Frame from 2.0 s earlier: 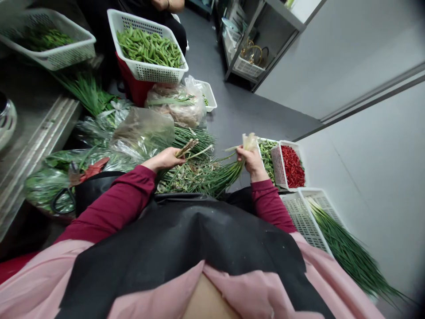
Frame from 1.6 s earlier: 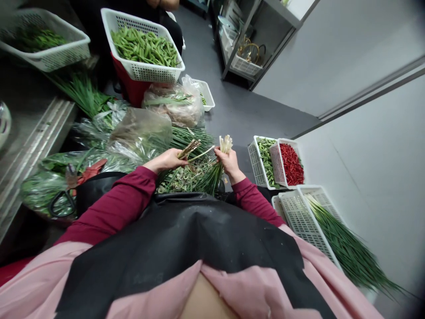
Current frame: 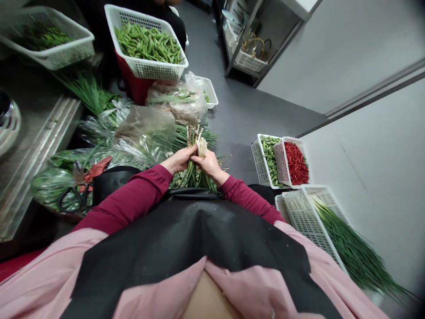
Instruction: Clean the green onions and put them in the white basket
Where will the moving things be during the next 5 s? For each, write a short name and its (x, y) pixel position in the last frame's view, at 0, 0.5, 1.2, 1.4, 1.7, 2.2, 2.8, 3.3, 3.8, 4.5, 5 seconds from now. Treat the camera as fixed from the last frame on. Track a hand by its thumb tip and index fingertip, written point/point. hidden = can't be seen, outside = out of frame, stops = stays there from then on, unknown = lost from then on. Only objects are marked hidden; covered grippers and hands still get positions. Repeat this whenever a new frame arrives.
bunch of peeled green onions: (203, 168) (212, 169) (238, 157) (234, 165) (224, 166) (232, 167) (211, 170) (234, 163) (230, 169) (226, 173) (220, 166)
small bunch of unpeeled green onions: (191, 154) (194, 154) (187, 154) (183, 151) (185, 154) (183, 151) (190, 152) (189, 154) (186, 154) (184, 150) (198, 162)
left hand: (201, 142)/(208, 149) (207, 159)/(204, 160) (198, 162)/(195, 160) (196, 158)/(192, 158) (198, 160)/(195, 160) (196, 153)/(193, 157) (203, 154)/(200, 158) (201, 160)/(194, 162) (196, 161)/(191, 161) (194, 156)/(188, 158) (208, 168)/(203, 171)
right hand: (191, 157)/(196, 154) (206, 154)/(209, 154) (246, 137)/(247, 136) (233, 144)/(234, 143) (221, 147)/(221, 147) (227, 146)/(230, 144) (204, 156)/(206, 158) (239, 143)/(241, 142) (223, 151)/(224, 149) (215, 158)/(216, 156) (216, 147)/(215, 148)

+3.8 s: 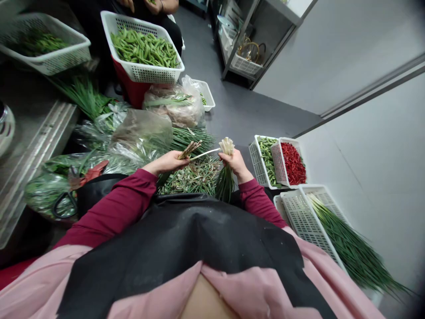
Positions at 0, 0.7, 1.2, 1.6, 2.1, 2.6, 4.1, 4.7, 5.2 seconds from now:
bunch of peeled green onions: (226, 171) (223, 175) (216, 167) (212, 173) (208, 173) (206, 172) (239, 161) (211, 166) (202, 173)
small bunch of unpeeled green onions: (181, 157) (179, 153) (194, 165) (186, 158) (183, 157) (194, 158) (175, 156) (190, 159) (187, 158)
left hand: (192, 164)/(187, 164) (190, 158)/(183, 161) (204, 170)/(199, 174) (192, 144)/(201, 146) (196, 154)/(197, 157) (199, 158)/(198, 157) (186, 162)/(181, 163) (200, 160)/(198, 165) (195, 147)/(203, 153)
right hand: (219, 153)/(220, 151) (212, 160)/(213, 158) (211, 149)/(211, 150) (201, 157)/(202, 154) (199, 156)/(202, 155) (199, 155)/(201, 157) (244, 142)/(246, 143) (211, 147)/(211, 148) (190, 159)/(192, 155)

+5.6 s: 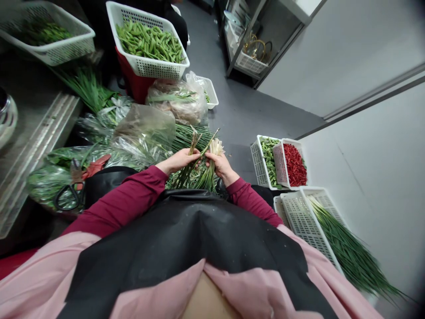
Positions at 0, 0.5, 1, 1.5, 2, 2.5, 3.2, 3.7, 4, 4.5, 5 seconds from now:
bunch of peeled green onions: (211, 169) (227, 163) (220, 168) (221, 168) (235, 160) (222, 168) (206, 174) (211, 171) (211, 170) (236, 159) (224, 173)
left hand: (203, 155)/(200, 158) (199, 158)/(196, 161) (202, 159)/(198, 163) (202, 159)/(199, 163) (197, 159)/(192, 162) (198, 157)/(195, 162) (198, 142)/(207, 152) (203, 157)/(201, 157) (205, 160)/(201, 159) (196, 158)/(193, 158) (197, 158)/(193, 158)
right hand: (204, 153)/(206, 154) (229, 142)/(230, 145) (216, 149)/(215, 150) (217, 149)/(217, 149) (245, 139)/(244, 142) (216, 150)/(216, 146) (194, 162)/(196, 160) (202, 155)/(205, 157) (203, 155)/(206, 156) (242, 140)/(244, 142) (216, 156)/(218, 153)

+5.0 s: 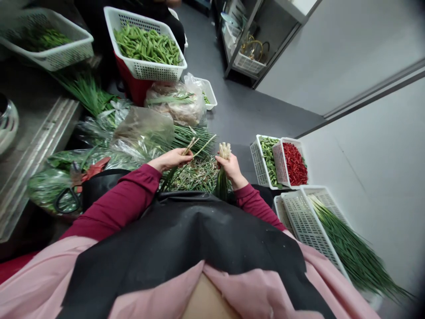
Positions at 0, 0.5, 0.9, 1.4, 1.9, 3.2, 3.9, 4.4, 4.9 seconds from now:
bunch of peeled green onions: (222, 173) (216, 168) (204, 173) (208, 173) (234, 161) (202, 174) (215, 170) (229, 165) (218, 172)
small bunch of unpeeled green onions: (184, 155) (186, 158) (189, 158) (195, 158) (186, 159) (192, 156) (197, 164) (183, 166) (200, 164)
left hand: (196, 159)/(191, 159) (193, 146)/(202, 151) (196, 145)/(206, 153) (203, 160)/(200, 163) (192, 162)/(187, 164) (197, 145)/(207, 153) (198, 168)/(194, 167) (181, 170)/(181, 169) (201, 168)/(198, 168)
right hand: (214, 156)/(216, 153) (211, 152)/(212, 153) (191, 161)/(192, 158) (199, 159)/(203, 160) (244, 141)/(245, 144) (188, 167)/(189, 159) (212, 155)/(214, 154) (233, 147)/(235, 146) (213, 159)/(211, 154)

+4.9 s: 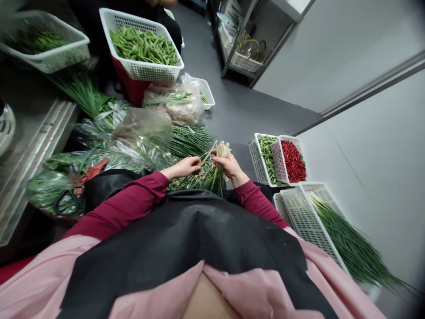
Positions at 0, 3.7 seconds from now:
left hand: (201, 167)/(198, 167) (109, 139)/(110, 144)
right hand: (213, 158)/(212, 153) (201, 147)/(200, 149)

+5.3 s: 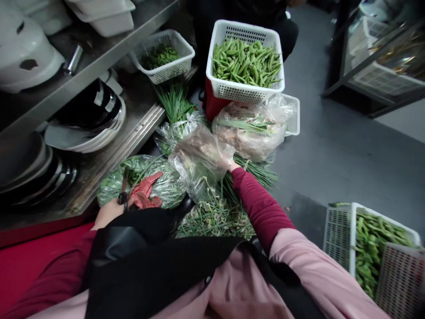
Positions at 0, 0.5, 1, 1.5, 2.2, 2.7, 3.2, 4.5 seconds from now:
black-handled scissors: (124, 193) (164, 164) (245, 187) (236, 209) (230, 201) (240, 248) (233, 258) (229, 249)
bunch of green onions with muddy roots: hidden (255, 197) (266, 233) (262, 248) (296, 271) (329, 292) (290, 297) (287, 297)
left hand: (135, 200)/(126, 205) (185, 175)/(184, 173) (260, 201)/(257, 194) (261, 234)/(259, 221) (250, 227)/(242, 220) (228, 263)/(226, 262) (233, 269)/(235, 262) (223, 259)/(220, 258)

